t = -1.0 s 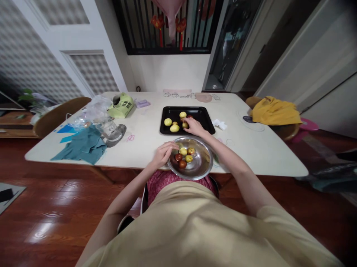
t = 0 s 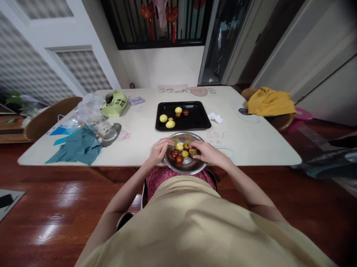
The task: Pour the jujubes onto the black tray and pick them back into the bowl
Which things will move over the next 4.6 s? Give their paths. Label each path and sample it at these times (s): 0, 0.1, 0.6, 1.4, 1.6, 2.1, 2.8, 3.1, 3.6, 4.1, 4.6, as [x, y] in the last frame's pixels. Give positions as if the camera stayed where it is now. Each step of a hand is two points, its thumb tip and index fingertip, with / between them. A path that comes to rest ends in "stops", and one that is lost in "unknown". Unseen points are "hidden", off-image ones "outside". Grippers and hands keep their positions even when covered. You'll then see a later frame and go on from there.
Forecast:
red-brown mottled jujube: [171, 119] [171, 119] [171, 117] [172, 115] [177, 112] [185, 161] stops
dark red jujube: [186, 113] [186, 113] [186, 113] [186, 113] [186, 113] [186, 113] [186, 113] [186, 113] [184, 113] [189, 117] [196, 155]
left hand: [167, 144]/[175, 147] [167, 144]/[175, 147] [167, 122]/[174, 121] [171, 118]/[175, 117] [177, 118]/[180, 114] [186, 165]/[190, 165] [184, 167]/[190, 166] [182, 160]/[187, 158] [175, 150]/[179, 154] stops
right hand: [193, 157]/[189, 152] [192, 156]/[189, 152] [203, 146]/[197, 149] [206, 146]/[196, 150] [206, 145]/[196, 150] [206, 145]/[196, 150] [207, 144]/[198, 150] [199, 122]/[195, 126] [183, 116]/[182, 113] [187, 122]/[184, 117] [196, 159]/[190, 154]

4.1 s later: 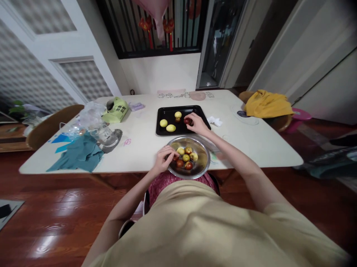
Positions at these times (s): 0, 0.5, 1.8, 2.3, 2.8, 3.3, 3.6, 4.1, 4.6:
dark red jujube: [188, 121] [197, 159] stops
brown and green jujube: [178, 119] [178, 119] [178, 119] [179, 118] [187, 132] [182, 165] stops
left hand: [175, 153]/[179, 157] [175, 153]/[178, 157] [175, 127]/[177, 126] [178, 123]/[181, 119] [187, 138]/[189, 132] [181, 169]/[184, 164] [180, 170]/[183, 163] [180, 173]/[182, 164] [179, 167]/[181, 157]
right hand: [187, 126]/[183, 121] [197, 163]/[191, 158] [201, 148]/[197, 149] [207, 144]/[200, 148] stops

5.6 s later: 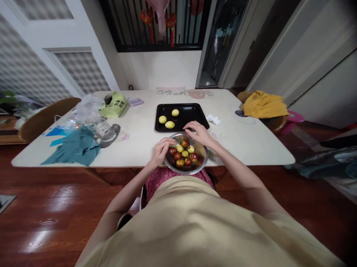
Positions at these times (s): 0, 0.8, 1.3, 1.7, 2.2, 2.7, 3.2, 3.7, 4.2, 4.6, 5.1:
large oval yellow fruit: [170, 125] [174, 121] [186, 142] [186, 147] stops
large round yellow-green fruit: [162, 119] [162, 119] [162, 119] [162, 119] [162, 119] [162, 120] [165, 120] [179, 151] [181, 154] stops
left hand: [169, 144]/[176, 147] [169, 145]/[176, 150] [169, 145]/[176, 150] [169, 145]/[176, 150] [165, 130]/[167, 127] [163, 124]/[166, 116] [169, 125]/[166, 116] [184, 159]/[180, 147] [186, 165]/[181, 149] [172, 145]/[176, 145] [171, 146]/[177, 148]
right hand: [186, 130]/[183, 131] [174, 125]/[170, 119] [189, 148]/[180, 141] [187, 152]/[179, 145] [201, 138]/[197, 136] [205, 138]/[198, 140] [205, 138]/[198, 141] [205, 138]/[197, 141] [205, 138]/[198, 141] [205, 138]/[198, 141] [184, 120]/[180, 116]

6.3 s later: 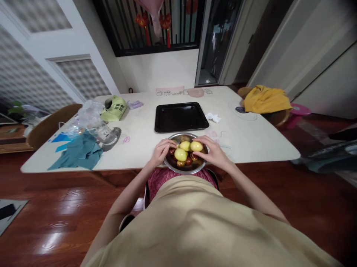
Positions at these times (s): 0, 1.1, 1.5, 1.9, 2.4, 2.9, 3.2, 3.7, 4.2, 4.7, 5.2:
large round yellow fruit: [196, 146] [193, 153] [192, 154] [193, 157] [195, 159] [193, 153] stops
right hand: [192, 152]/[190, 141] [188, 161]/[186, 148] [189, 163]/[186, 146] [197, 147]/[193, 143] [192, 160]/[191, 153] [188, 161]/[188, 148] stops

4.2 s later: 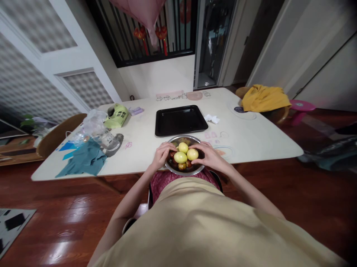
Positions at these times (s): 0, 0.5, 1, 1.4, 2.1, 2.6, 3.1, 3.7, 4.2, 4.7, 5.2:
stainless steel bowl: [185, 155] [185, 155] [185, 155] [185, 155] [185, 155] [185, 155] [185, 155] [185, 155] [186, 148] [179, 116] [179, 114]
large round yellow fruit: [192, 154] [193, 155] [193, 155] [192, 155] [192, 153] [192, 153] [168, 130] stops
left hand: [169, 149]/[177, 152] [169, 149]/[177, 153] [169, 149]/[177, 153] [170, 149]/[177, 153] [170, 150]/[177, 153] [169, 149]/[177, 152] [169, 149]/[177, 152] [170, 149]/[177, 153] [169, 145]/[173, 138] [178, 129]/[174, 117] [179, 131]/[176, 120]
right hand: [190, 163]/[188, 149] [191, 163]/[188, 150] [191, 162]/[189, 151] [191, 164]/[188, 151] [190, 159]/[189, 149] [190, 162]/[189, 148] [198, 144]/[196, 143] [198, 146]/[197, 142] [198, 143]/[200, 147] unknown

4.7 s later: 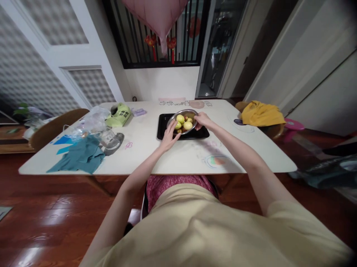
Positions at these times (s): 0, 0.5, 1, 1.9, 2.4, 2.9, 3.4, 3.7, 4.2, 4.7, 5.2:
stainless steel bowl: [184, 122] [183, 120] [187, 118] [187, 147] [185, 152] stops
orange-brown jujube: hidden hidden hidden hidden [186, 130] [186, 133] [186, 122] [184, 122] [186, 138] [183, 147] [184, 149]
left hand: [181, 134]/[178, 121] [180, 136]/[178, 125] [180, 136]/[179, 128] [166, 129]/[169, 124] [161, 129]/[165, 125] [152, 129]/[157, 127] [154, 129]/[161, 127] [155, 134]/[159, 131] [157, 134]/[162, 134] [155, 135]/[159, 137] [156, 138]/[160, 139]

